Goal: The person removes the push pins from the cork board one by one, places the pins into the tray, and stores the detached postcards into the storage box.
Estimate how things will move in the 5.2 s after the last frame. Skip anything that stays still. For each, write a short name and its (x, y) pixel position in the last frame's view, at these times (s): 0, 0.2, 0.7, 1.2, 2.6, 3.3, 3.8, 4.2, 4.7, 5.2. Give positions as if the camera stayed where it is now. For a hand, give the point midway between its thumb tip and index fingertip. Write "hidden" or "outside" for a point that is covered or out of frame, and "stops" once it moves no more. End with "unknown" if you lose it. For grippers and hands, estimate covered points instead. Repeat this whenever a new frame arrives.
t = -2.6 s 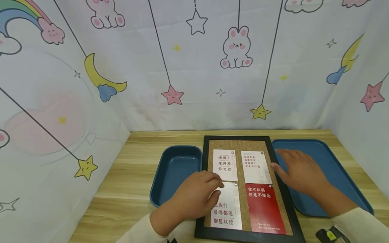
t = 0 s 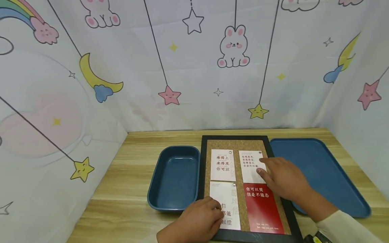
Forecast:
right hand: (255, 165) (254, 165) (251, 168) (248, 170) (239, 179) (236, 180) (234, 183) (232, 184) stops

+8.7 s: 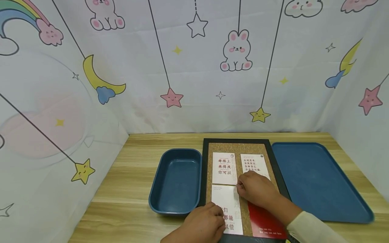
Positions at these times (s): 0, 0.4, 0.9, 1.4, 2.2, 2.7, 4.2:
small silver push pin: (239, 184) (241, 183) (248, 181) (253, 179) (262, 178) (268, 176) (282, 177)
right hand: (236, 186) (238, 184) (243, 181) (249, 180) (258, 179) (264, 179) (277, 179)

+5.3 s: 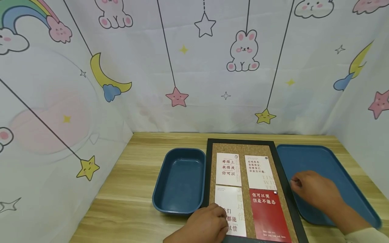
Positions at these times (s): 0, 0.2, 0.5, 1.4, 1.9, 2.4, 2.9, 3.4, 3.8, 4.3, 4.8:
right hand: (287, 184) (288, 185) (288, 187) (288, 186) (280, 185) (273, 187) (265, 184) (259, 184) (255, 184) (250, 185) (245, 186)

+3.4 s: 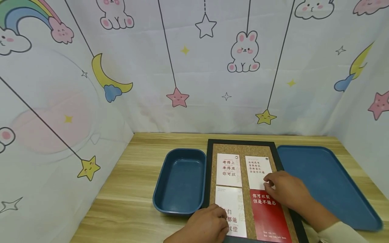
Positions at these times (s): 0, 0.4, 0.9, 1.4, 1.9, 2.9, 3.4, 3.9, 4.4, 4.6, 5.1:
right hand: (260, 184) (255, 184) (250, 185) (246, 187) (243, 189) (238, 190) stops

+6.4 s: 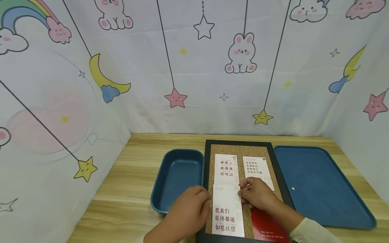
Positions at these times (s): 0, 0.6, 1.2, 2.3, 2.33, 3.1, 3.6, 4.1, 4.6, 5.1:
white postcard with red text: (228, 210) (228, 210) (228, 209) (230, 209) (230, 209) (229, 202) (229, 195) (224, 192) (219, 191) (214, 190)
left hand: (208, 200) (183, 184) (167, 177) (153, 177) stops
right hand: (236, 190) (235, 188) (236, 188) (236, 188) (237, 188) (237, 182) (238, 175) (234, 172) (228, 170) (225, 170)

